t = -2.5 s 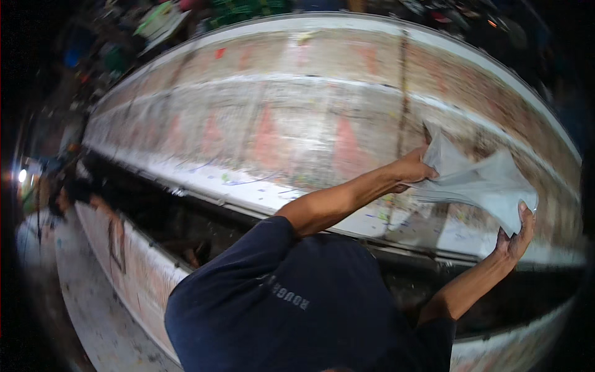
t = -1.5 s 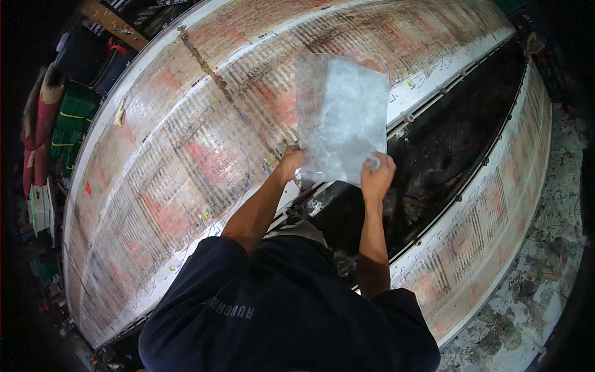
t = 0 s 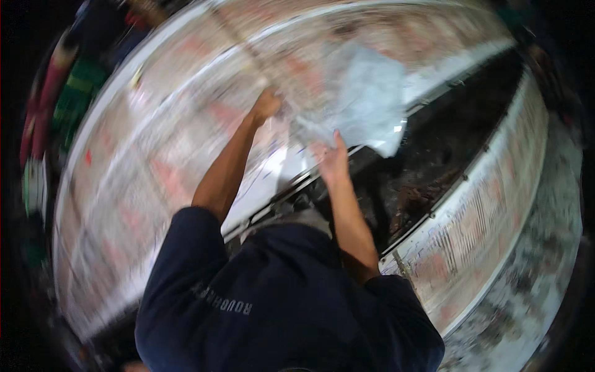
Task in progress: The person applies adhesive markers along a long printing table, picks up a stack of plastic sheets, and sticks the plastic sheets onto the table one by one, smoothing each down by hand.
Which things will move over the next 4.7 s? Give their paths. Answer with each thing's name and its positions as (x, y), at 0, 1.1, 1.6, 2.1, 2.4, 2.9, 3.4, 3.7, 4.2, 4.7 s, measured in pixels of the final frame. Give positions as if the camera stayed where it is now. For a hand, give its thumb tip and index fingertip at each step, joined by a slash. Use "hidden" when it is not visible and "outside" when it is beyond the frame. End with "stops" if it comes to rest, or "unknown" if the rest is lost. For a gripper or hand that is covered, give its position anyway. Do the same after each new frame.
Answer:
clear plastic sheet: (302, 126) (201, 166) (199, 170) (199, 172) (200, 171) (200, 173) (194, 173) (190, 168) (189, 166) (205, 157)
left hand: (281, 99)/(284, 94) (188, 199)/(185, 205) (188, 199)/(185, 206) (189, 199)/(186, 206) (190, 201)/(187, 207) (189, 202)/(186, 207) (205, 195)/(199, 184) (196, 160)/(188, 147) (195, 155)/(185, 142) (304, 131)/(297, 120)
right hand: (333, 134)/(320, 133) (242, 181)/(248, 178) (239, 183)/(245, 178) (240, 181)/(247, 178) (241, 182)/(247, 177) (241, 182)/(248, 178) (222, 187)/(217, 171) (220, 202)/(216, 177) (226, 194)/(219, 177) (380, 132)/(390, 137)

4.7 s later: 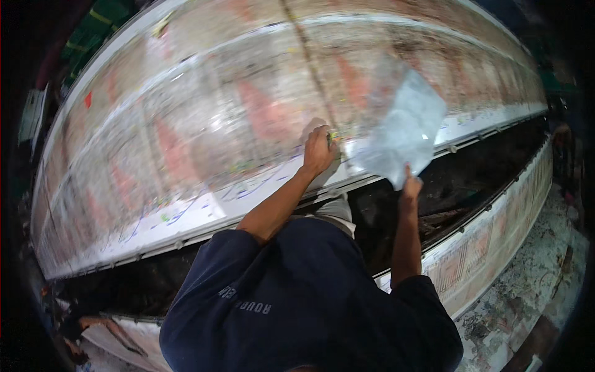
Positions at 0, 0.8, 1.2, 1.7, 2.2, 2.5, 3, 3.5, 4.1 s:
stack of translucent plastic sheets: (402, 126) (450, 117) (474, 102) (457, 119) stops
clear plastic sheet: hidden hidden hidden hidden (457, 115) (455, 118) (351, 105) (289, 114) (289, 118)
left hand: (337, 143)/(333, 129) (416, 121)/(413, 105) (445, 103)/(443, 92) (422, 124)/(417, 123) (423, 119)/(415, 119) (429, 126)/(421, 116) (312, 94)/(315, 95) (254, 137)/(244, 144) (256, 139)/(246, 148)
right hand: (407, 168)/(413, 173) (484, 125)/(478, 112) (485, 142)/(486, 133) (461, 152)/(471, 149) (442, 135)/(439, 134) (438, 148)/(433, 149) (375, 127)/(371, 123) (327, 148)/(331, 145) (327, 152)/(331, 149)

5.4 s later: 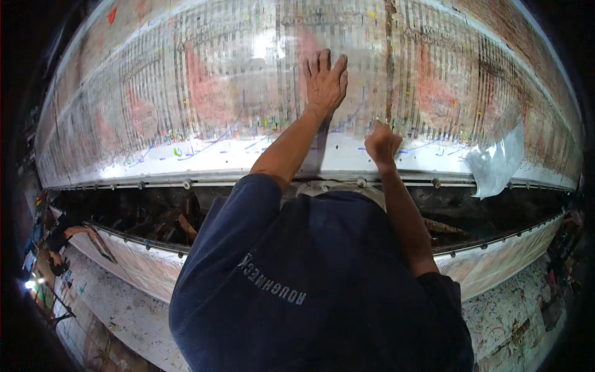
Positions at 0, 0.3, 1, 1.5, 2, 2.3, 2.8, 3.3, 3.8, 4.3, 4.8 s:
stack of translucent plastic sheets: (496, 155) (496, 155) (494, 152) (500, 156) (541, 171) (521, 153) stops
clear plastic sheet: (337, 79) (340, 73) (366, 72) hidden hidden hidden hidden hidden hidden hidden hidden
clear plastic sheet: hidden hidden hidden hidden hidden hidden (534, 167) (538, 169) (546, 180) (522, 168) (446, 108)
left hand: (344, 77)/(343, 60) (349, 73)/(342, 48) (439, 107)/(438, 95) (469, 144)/(459, 128) (530, 164)/(529, 154) (502, 151)/(503, 139) (501, 154)/(497, 151) (504, 156)/(502, 156) (509, 150)/(503, 143) (494, 122)/(495, 121) (385, 91)/(375, 90)
right hand: (370, 136)/(374, 126) (370, 143)/(372, 132) (485, 186)/(486, 197) (495, 182)/(494, 175) (551, 195)/(550, 188) (517, 181)/(514, 178) (508, 168)/(512, 165) (507, 163)/(503, 163) (542, 179)/(541, 176) (492, 164)/(479, 159) (439, 124)/(435, 123)

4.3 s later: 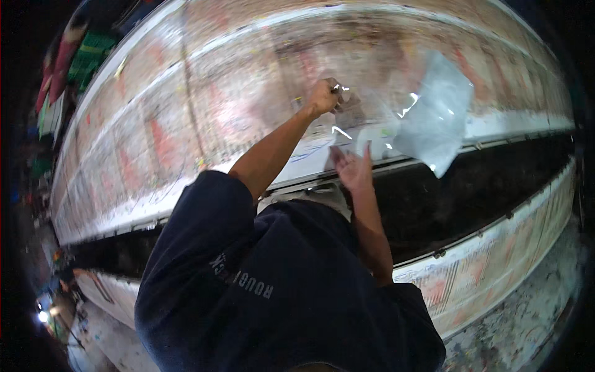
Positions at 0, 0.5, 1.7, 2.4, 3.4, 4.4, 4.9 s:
stack of translucent plastic sheets: (435, 113) (435, 113) (435, 113) (435, 113) (435, 113) (453, 104) (487, 97)
clear plastic sheet: (370, 116) (222, 122) (213, 129) (209, 127) (240, 100) (278, 94) hidden
left hand: (337, 94)/(341, 92) (213, 133)/(211, 135) (212, 146)/(208, 149) (211, 143)/(207, 138) (242, 106)/(229, 90) (422, 126)/(420, 109) (461, 107)/(457, 96)
right hand: (362, 143)/(346, 147) (271, 136)/(272, 136) (276, 154)/(284, 148) (274, 155)/(282, 145) (311, 143)/(316, 137) (473, 124)/(473, 116) (497, 135)/(497, 130)

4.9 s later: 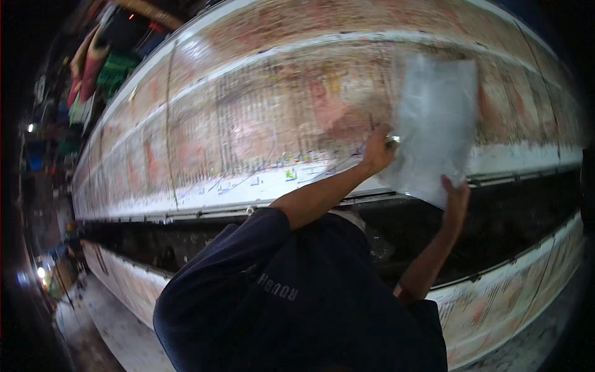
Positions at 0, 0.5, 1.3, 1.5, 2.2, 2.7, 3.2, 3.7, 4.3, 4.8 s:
stack of translucent plastic sheets: (434, 126) (420, 142) (416, 147) stops
clear plastic sheet: hidden hidden (363, 137) (353, 112) (452, 118) (400, 69) (247, 122) (243, 143) (243, 146) (240, 147)
left hand: (393, 143)/(390, 129) (373, 134)/(372, 127) (368, 113)/(367, 118) (341, 87)/(339, 96) (411, 79)/(412, 85) outside (218, 128)/(219, 133) (221, 158)/(219, 160) stops
right hand: (442, 177)/(451, 169) (411, 200)/(414, 202) (388, 183)/(378, 175) (393, 152)/(389, 144) (471, 147)/(469, 137) (461, 90)/(459, 82) (279, 149)/(277, 148) (274, 171)/(282, 169) stops

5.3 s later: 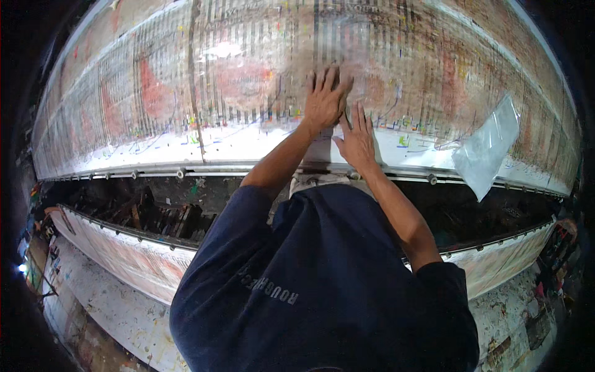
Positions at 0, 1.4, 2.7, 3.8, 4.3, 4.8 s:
stack of translucent plastic sheets: (487, 147) (489, 142) (525, 171) (517, 166) stops
clear plastic sheet: (342, 79) (375, 76) hidden hidden hidden hidden
clear plastic sheet: hidden hidden (514, 147) (445, 94) (388, 72) (404, 80)
left hand: (345, 96)/(348, 76) (462, 147)/(459, 134) (505, 138)/(514, 132) (395, 110)/(394, 104) (384, 118)/(385, 115) (370, 118)/(362, 116)
right hand: (338, 137)/(344, 111) (480, 177)/(472, 178) (509, 186)/(506, 183) (499, 69)/(498, 71) (421, 104)/(422, 105) (428, 132)/(430, 131)

